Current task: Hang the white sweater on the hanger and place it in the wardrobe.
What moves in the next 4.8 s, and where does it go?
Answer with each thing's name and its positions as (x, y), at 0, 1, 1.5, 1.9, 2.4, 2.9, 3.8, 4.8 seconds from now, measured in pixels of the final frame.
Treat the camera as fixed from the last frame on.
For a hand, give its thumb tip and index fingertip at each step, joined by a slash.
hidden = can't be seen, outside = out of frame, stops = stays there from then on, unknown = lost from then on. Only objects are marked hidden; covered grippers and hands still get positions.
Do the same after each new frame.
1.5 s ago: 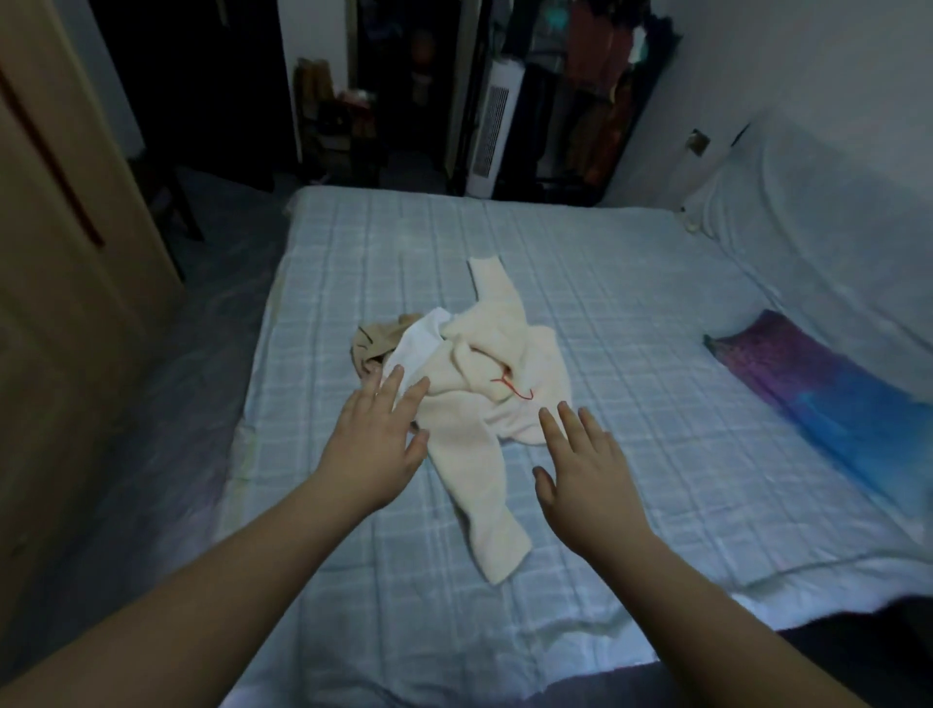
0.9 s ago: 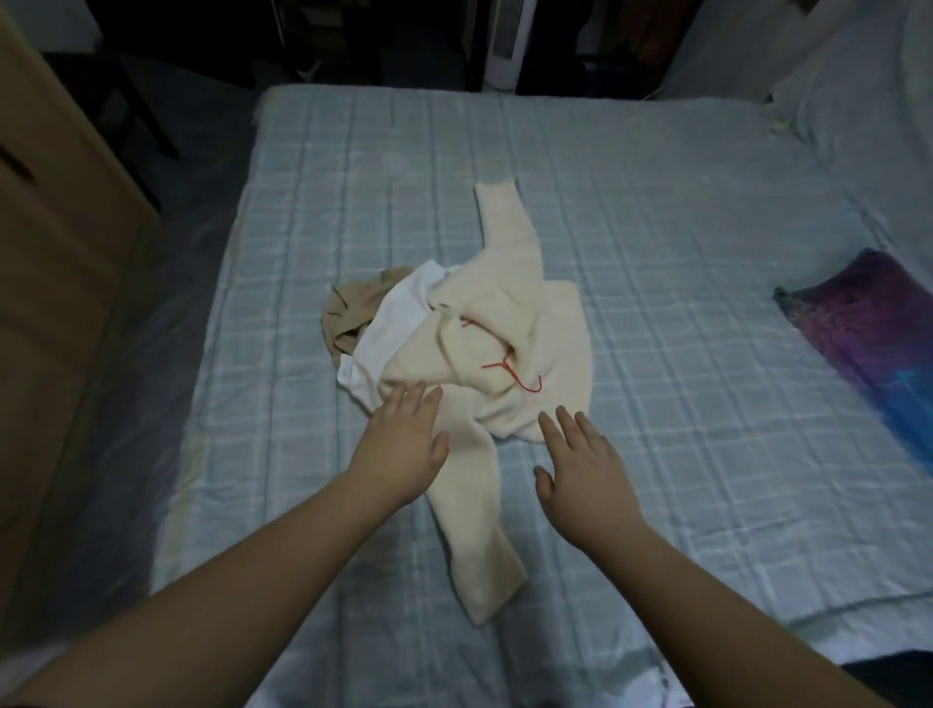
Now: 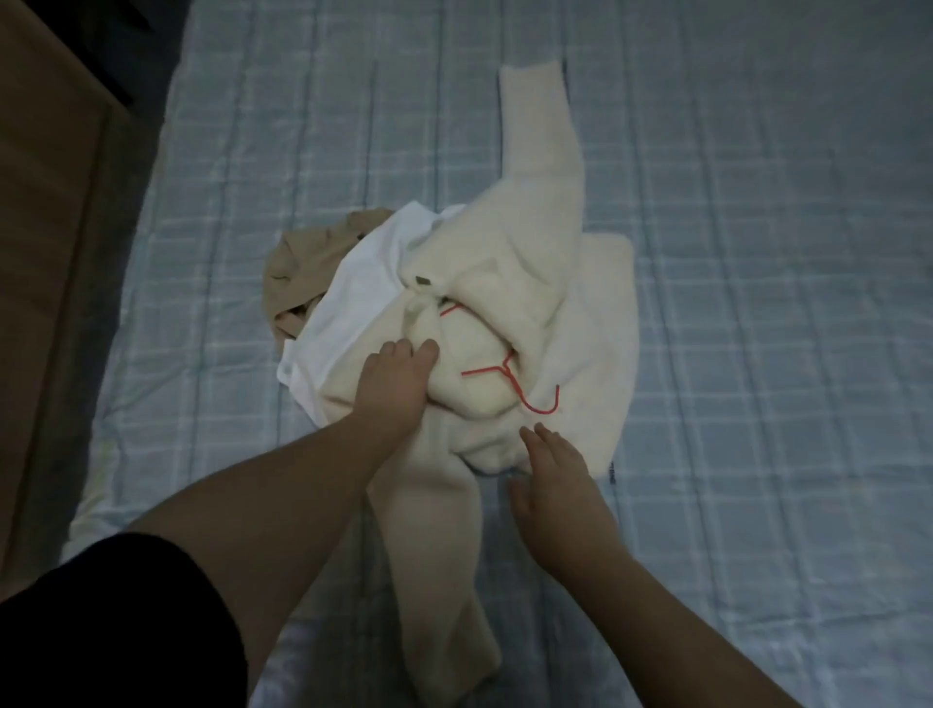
cream buttoned sweater: (488, 343) outside hidden hidden hidden hidden hidden hidden

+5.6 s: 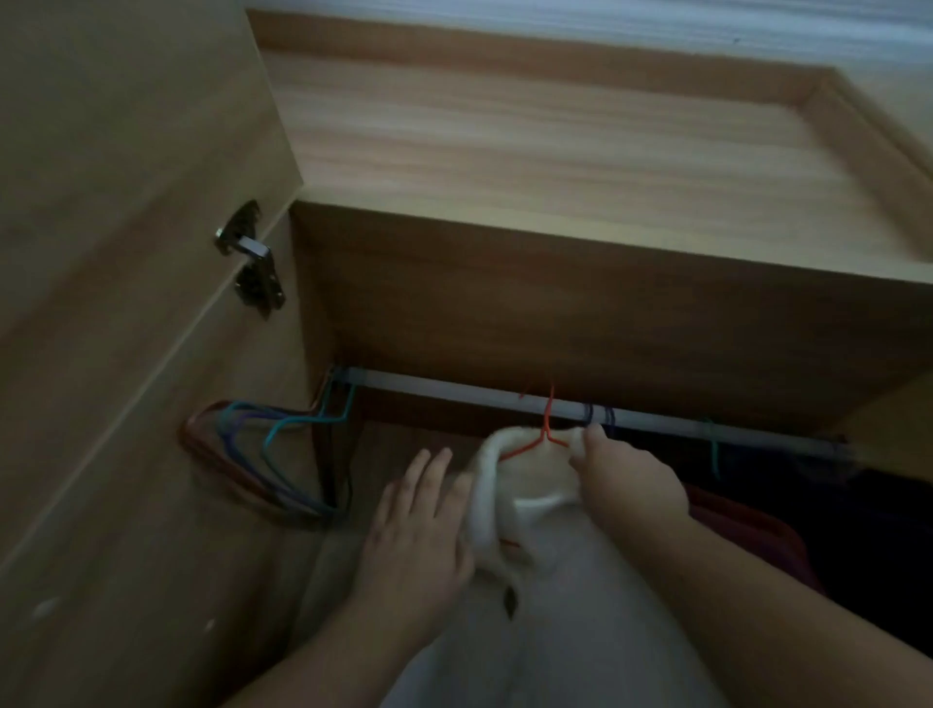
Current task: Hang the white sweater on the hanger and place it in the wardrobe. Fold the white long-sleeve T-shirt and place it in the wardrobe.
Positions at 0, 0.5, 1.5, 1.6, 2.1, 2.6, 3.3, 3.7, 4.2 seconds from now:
cream buttoned sweater: (547, 606) (556, 581) outside outside hidden hidden hidden hidden hidden
left hand: (463, 551)/(465, 494) (480, 547)/(493, 494) outside/(702, 668) outside unknown
right hand: (583, 457)/(585, 435) (585, 445)/(581, 430) outside/(869, 700) outside unknown

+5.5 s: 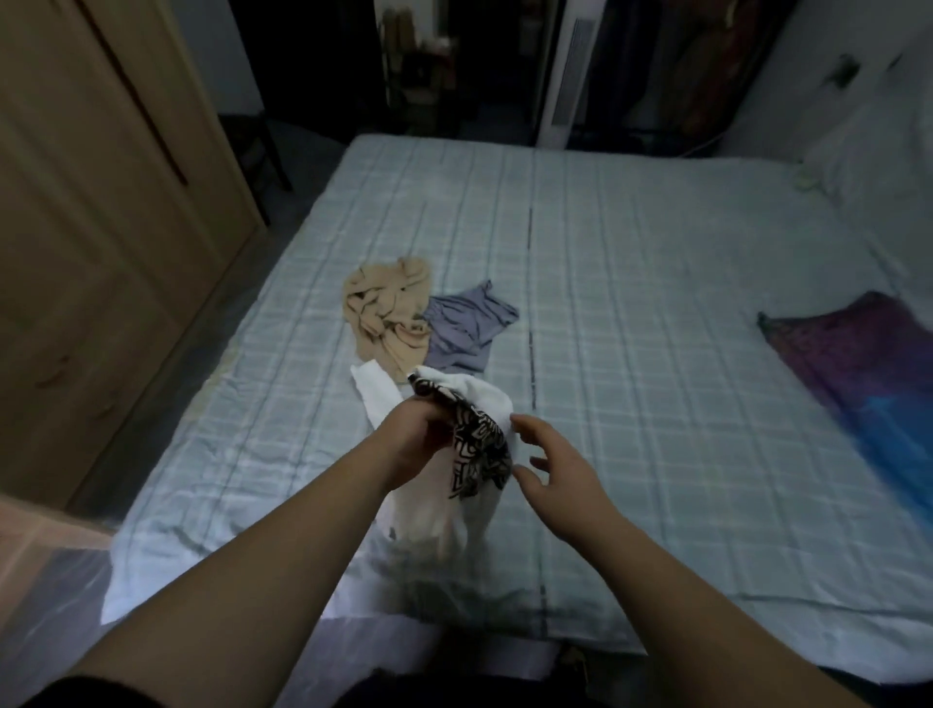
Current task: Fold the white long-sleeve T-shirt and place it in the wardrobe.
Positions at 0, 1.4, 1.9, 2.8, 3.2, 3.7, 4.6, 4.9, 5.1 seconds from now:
white long-sleeve T-shirt with mandala print: (445, 460) (616, 277) (615, 280) (575, 312) (590, 342) (651, 364) (693, 333) (703, 325) (711, 317)
left hand: (454, 419)/(470, 405) (558, 150)/(563, 127) (529, 133)/(529, 113) (621, 93)/(624, 101) (595, 285)/(624, 254) (609, 250)/(618, 254) (607, 213)/(643, 166) (620, 122)/(626, 134) (638, 98)/(641, 123)
right hand: (514, 464)/(510, 417) (774, 154)/(758, 148) (784, 150)/(778, 125) (634, 309)/(641, 277) (704, 210)/(685, 203) (815, 180)/(830, 132) (908, 169)/(890, 179) outside outside

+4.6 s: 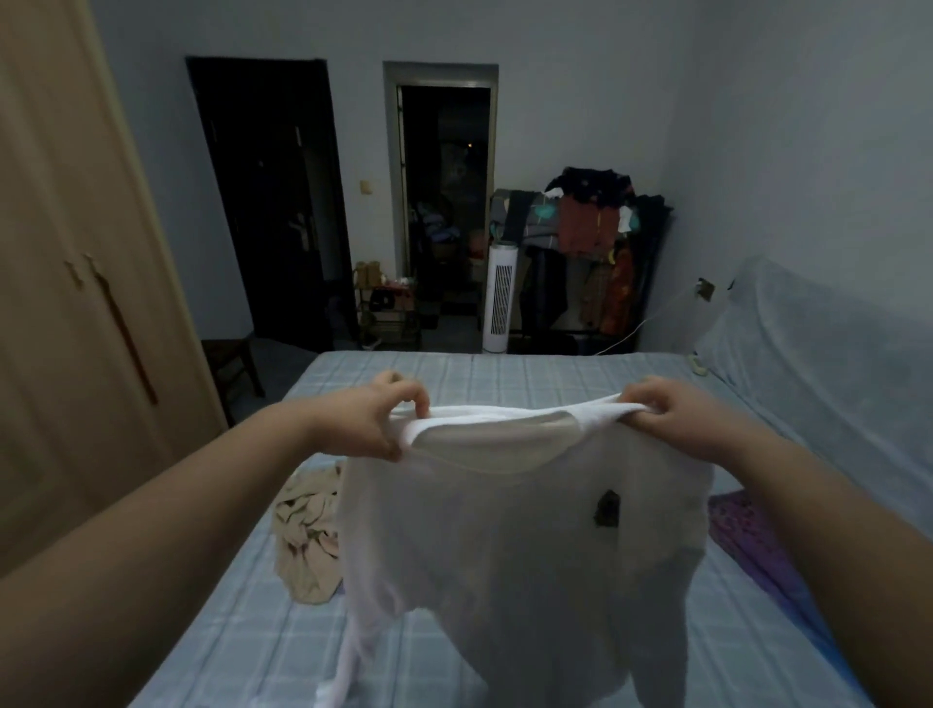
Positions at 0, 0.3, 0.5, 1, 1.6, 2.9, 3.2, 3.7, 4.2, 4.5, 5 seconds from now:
white long-sleeve T-shirt with mandala print: (518, 547) (531, 538) (542, 528) (564, 521) (534, 619) (519, 583) (523, 593) (525, 606) (516, 627) stops
left hand: (409, 454)/(430, 420) (417, 388)/(423, 395) (431, 371)/(440, 384) (426, 424)/(422, 438) (387, 493)/(371, 517) (437, 448)/(433, 457) (452, 478)/(448, 485) (449, 506)/(442, 506) (452, 617)/(457, 595) outside outside
right hand: (614, 413)/(608, 419) (652, 374)/(631, 375) (664, 377)/(646, 385) (708, 382)/(699, 403) (713, 460)/(710, 478) (603, 456)/(614, 470) (577, 488)/(584, 498) (569, 508)/(579, 514) (577, 624)/(581, 616) outside outside

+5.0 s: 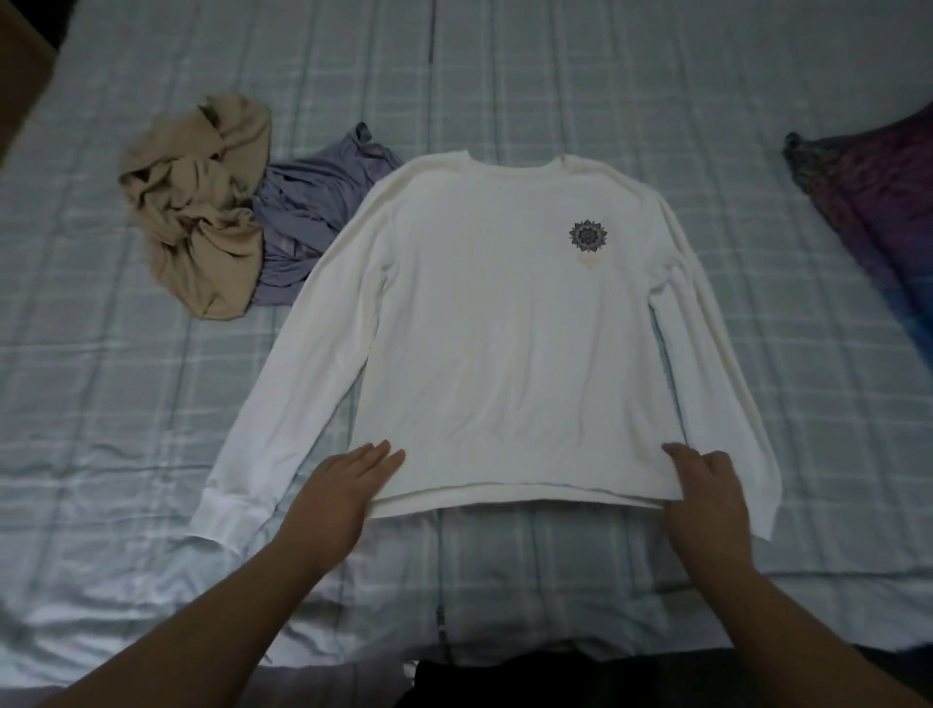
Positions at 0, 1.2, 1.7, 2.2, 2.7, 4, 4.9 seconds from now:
white long-sleeve T-shirt with mandala print: (513, 328) (510, 346) (556, 318) (586, 303) (629, 299) (506, 273) (457, 295)
left hand: (346, 505)/(397, 457) (691, 431)/(701, 386) (816, 360)/(819, 326) (812, 340)/(812, 306) (859, 333)/(840, 289) (478, 255)/(462, 214) (300, 347)/(290, 309)
right hand: (683, 508)/(667, 454) (755, 491)/(766, 499) outside outside outside (547, 173)/(553, 183) (373, 276)/(365, 262)

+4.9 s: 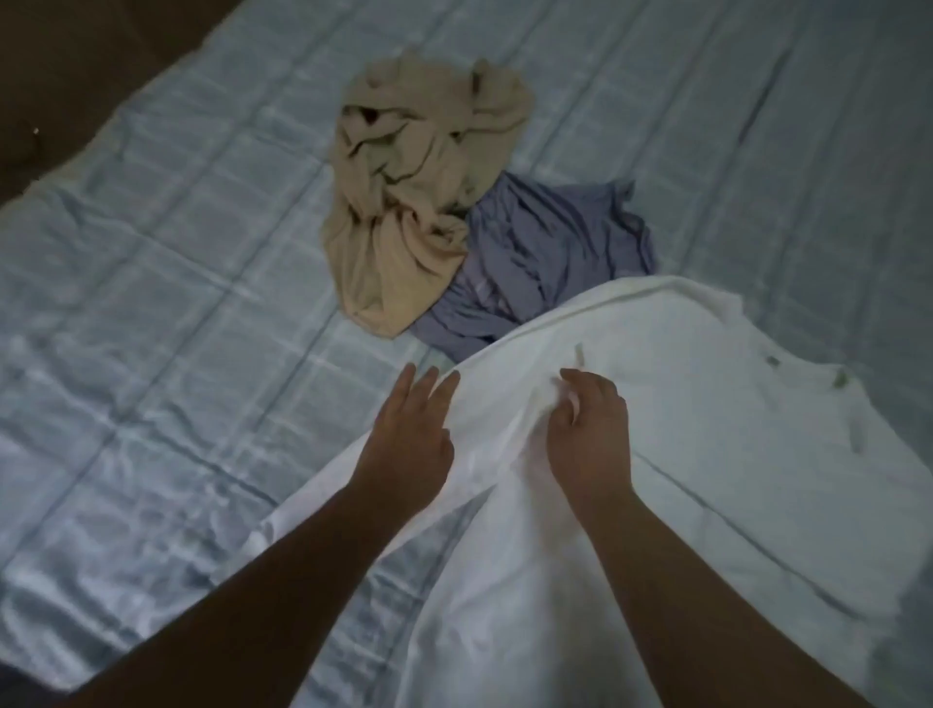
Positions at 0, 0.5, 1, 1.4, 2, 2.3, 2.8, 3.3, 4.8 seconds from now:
white long-sleeve T-shirt with mandala print: (671, 511) (572, 512) (488, 516) (476, 436) (543, 438) (745, 554) (740, 569) (746, 584) outside
left hand: (438, 437)/(448, 380) (281, 550)/(263, 514) (126, 430)/(111, 443) (103, 341)/(106, 340) (141, 257)/(141, 266) (627, 243)/(627, 243) (928, 575)/outside (864, 650)/(858, 611) outside
right hand: (568, 407)/(564, 378) (348, 531)/(340, 474) (299, 478)/(308, 416) (327, 382)/(331, 334) (360, 375)/(377, 321) (565, 470)/(602, 408) (857, 675)/(912, 629) (874, 707)/(898, 641) outside

